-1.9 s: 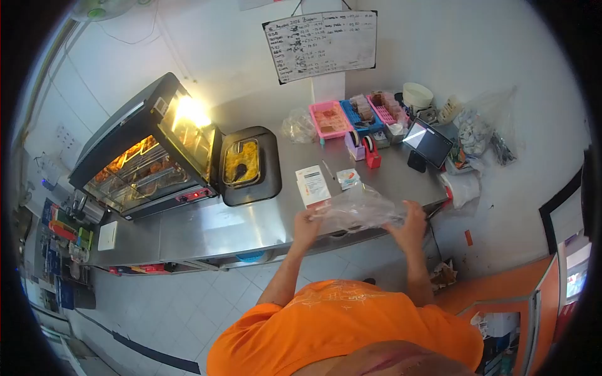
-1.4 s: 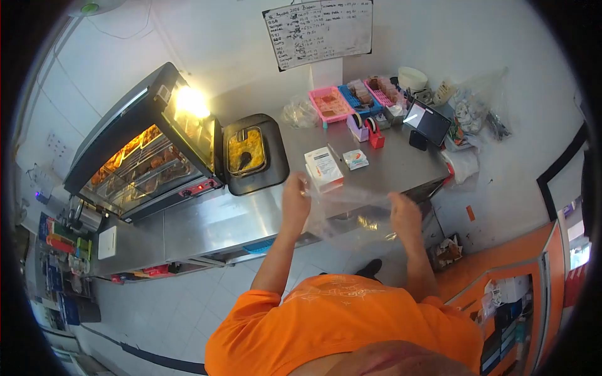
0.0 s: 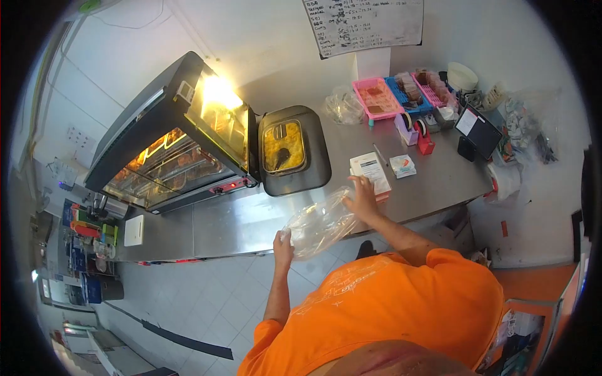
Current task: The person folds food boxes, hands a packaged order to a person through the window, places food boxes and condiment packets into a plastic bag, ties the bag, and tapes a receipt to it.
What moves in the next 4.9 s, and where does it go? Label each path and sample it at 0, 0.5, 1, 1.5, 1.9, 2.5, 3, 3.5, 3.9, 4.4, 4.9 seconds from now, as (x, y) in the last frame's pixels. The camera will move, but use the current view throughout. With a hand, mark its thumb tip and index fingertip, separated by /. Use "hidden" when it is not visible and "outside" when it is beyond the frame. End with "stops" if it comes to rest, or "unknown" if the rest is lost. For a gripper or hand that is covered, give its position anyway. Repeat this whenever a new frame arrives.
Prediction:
clear plastic bag: (322, 224) (314, 207) (314, 205) (316, 203) (316, 203) (310, 212) (309, 225) (310, 227) (308, 217) (307, 215) (306, 212)
stack of white and orange food boxes: (371, 175) (371, 175) (371, 175) (368, 177) (379, 187) (336, 204) (309, 204) stops
left hand: (288, 230)/(289, 235) (310, 217)/(295, 210) (309, 227)/(305, 219) (363, 175)/(362, 176) (377, 191)/(363, 180) (309, 230)/(303, 230) (294, 228)/(299, 228) (297, 225)/(307, 227) (300, 221)/(302, 223) (291, 237)/(302, 242) (283, 226)/(294, 231)
right hand: (350, 191)/(354, 177) (333, 222)/(306, 206) (333, 167)/(333, 160) (375, 168)/(370, 175) (389, 180)/(378, 186) (353, 194)/(339, 200) (317, 199)/(314, 202) (312, 203)/(313, 200) (320, 181)/(334, 168) (310, 177)/(319, 178) (309, 178)/(308, 173)

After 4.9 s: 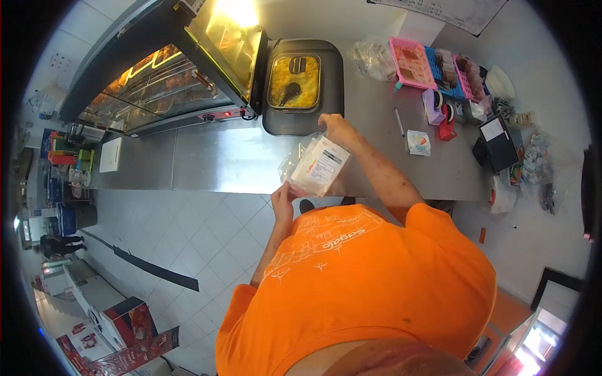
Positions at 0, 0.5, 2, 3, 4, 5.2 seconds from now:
clear plastic bag: (310, 166) (299, 164) (380, 152) (360, 158) (360, 156) (425, 154)
stack of white and orange food boxes: (319, 166) (311, 160) (349, 175) stops
small white wrapped food packet: (419, 143) (419, 143) (418, 140) (338, 162) hidden (410, 158)
left hand: (286, 182)/(297, 190) (258, 174)/(266, 170) (346, 141)/(350, 136) (340, 155)/(341, 145) (357, 151)/(358, 144) (417, 156)/(398, 141)
right hand: (325, 130)/(325, 124) (316, 135)/(309, 127) (412, 147)/(429, 130) (343, 171)/(336, 151) (364, 156)/(366, 133) (481, 108)/(481, 107)

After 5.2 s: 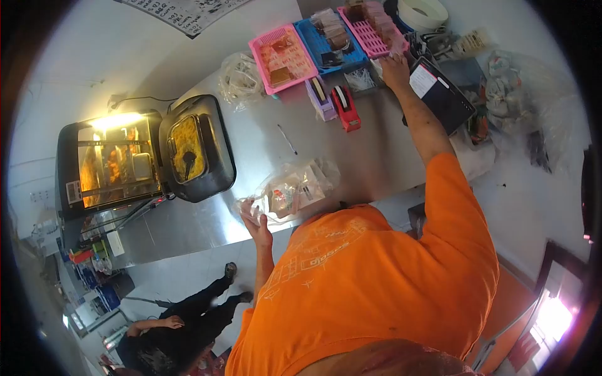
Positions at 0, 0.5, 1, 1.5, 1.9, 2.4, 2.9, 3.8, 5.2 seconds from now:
clear plastic bag: (292, 191) (290, 191) (288, 193) (279, 199) (285, 199) (280, 205) (286, 193) (265, 170) (279, 186)
stack of white and orange food boxes: (297, 191) (297, 191) (297, 191) (297, 191) (297, 191) (297, 191) (297, 191) (287, 148) (278, 197)
thin translucent plastic packet: (381, 68) (381, 64) (380, 51) (274, 221) (268, 219) hidden hidden hidden hidden
left hand: (263, 213)/(247, 200) (259, 208)/(249, 200) (260, 209)/(237, 204) (250, 225)/(237, 210) (245, 231)/(236, 219) (256, 234)/(224, 215) (279, 197)/(268, 179) (217, 156)/(238, 140) (263, 187)/(262, 189)
right hand: (385, 65)/(385, 63) (382, 62)/(385, 58) (389, 36)/(387, 32) (261, 218)/(260, 217) (260, 210)/(262, 208) (334, 157)/(334, 141) (279, 191)/(281, 177) (315, 195)/(319, 187) (414, 109)/(414, 94)

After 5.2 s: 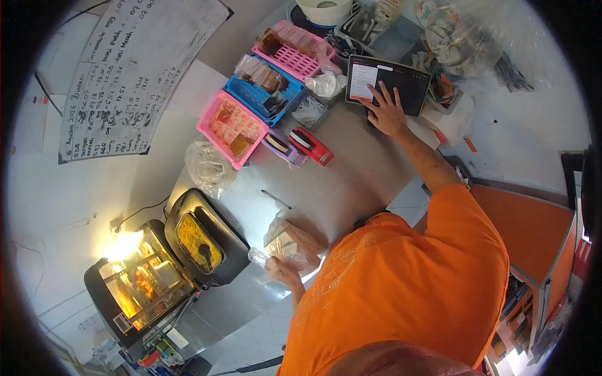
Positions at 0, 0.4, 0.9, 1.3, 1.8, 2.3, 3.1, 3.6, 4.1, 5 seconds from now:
clear plastic bag: (288, 246) (287, 248) (286, 253) (288, 260) (289, 257) (289, 263) (285, 258) (287, 256) stops
white cable tie: hidden hidden (294, 103) (258, 214) hidden hidden hidden hidden hidden hidden
left hand: (274, 258)/(275, 257) (283, 257)/(285, 257) (284, 266)/(283, 265) (281, 272)/(280, 269) (285, 271)/(281, 268) (277, 281)/(274, 277) (276, 271)/(283, 270) (277, 271)/(281, 266) stops
right hand: (370, 115)/(362, 100) (323, 116)/(320, 112) (303, 106)/(303, 103) (264, 209)/(264, 204) (301, 108)/(305, 104) (289, 259)/(286, 256) (280, 270)/(282, 266) stops

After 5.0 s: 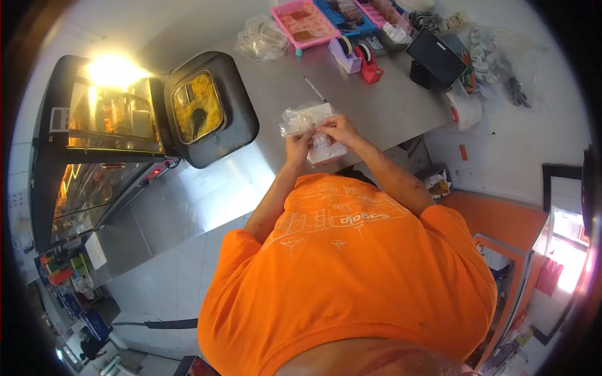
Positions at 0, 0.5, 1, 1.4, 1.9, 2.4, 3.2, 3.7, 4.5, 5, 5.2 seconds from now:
clear plastic bag: (313, 131) (314, 130) (313, 130) (314, 130) (312, 130) (314, 137) (366, 115) stops
left hand: (312, 127)/(314, 126) (312, 128)/(315, 126) (312, 128)/(314, 126) (313, 129)/(315, 126) (312, 127)/(314, 125) (313, 134)/(311, 128) (430, 158)/(411, 142) (453, 203)/(450, 182) (441, 173)/(430, 160) (451, 172)/(439, 159) (453, 170)/(441, 157)
right hand: (318, 129)/(320, 130) (319, 121)/(319, 123) (319, 124)/(319, 126) (319, 122)/(319, 125) (322, 133)/(324, 131) (311, 116)/(313, 113) (470, 242)/(471, 241) (504, 268)/(505, 270) (565, 259)/(564, 255) stops

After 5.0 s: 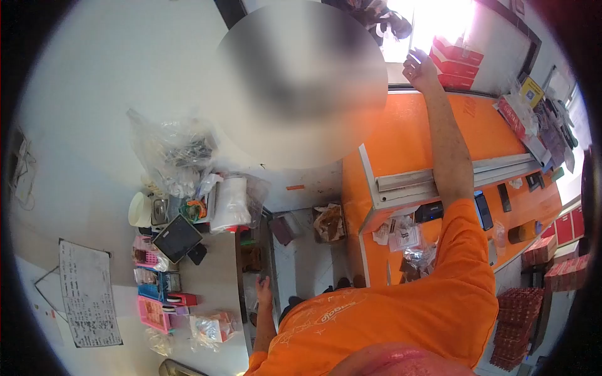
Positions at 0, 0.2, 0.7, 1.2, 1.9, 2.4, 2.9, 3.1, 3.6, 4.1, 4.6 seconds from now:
printed paper receipt: hidden hidden (394, 45) (233, 250) (177, 353) (172, 322) (203, 323) (202, 324) (205, 324) (206, 324) (186, 334)
left hand: (267, 278)/(259, 278) (262, 279)/(255, 279) (255, 290)/(250, 289) (213, 324)/(181, 308) (179, 355)/(179, 351) (172, 323)/(173, 321) (203, 325)/(211, 326) (204, 326)/(212, 326) (216, 333)/(222, 329) (219, 335)/(227, 331) (206, 342)/(194, 336)
right hand: (415, 49)/(410, 52) (417, 49)/(412, 52) (406, 38)/(398, 51) (235, 252)/(236, 248) (180, 302)/(184, 301) (175, 297)/(178, 299) (186, 320)/(184, 312) (184, 316)/(185, 307) (189, 301)/(190, 300) (216, 312)/(219, 314) (235, 321)/(237, 316)

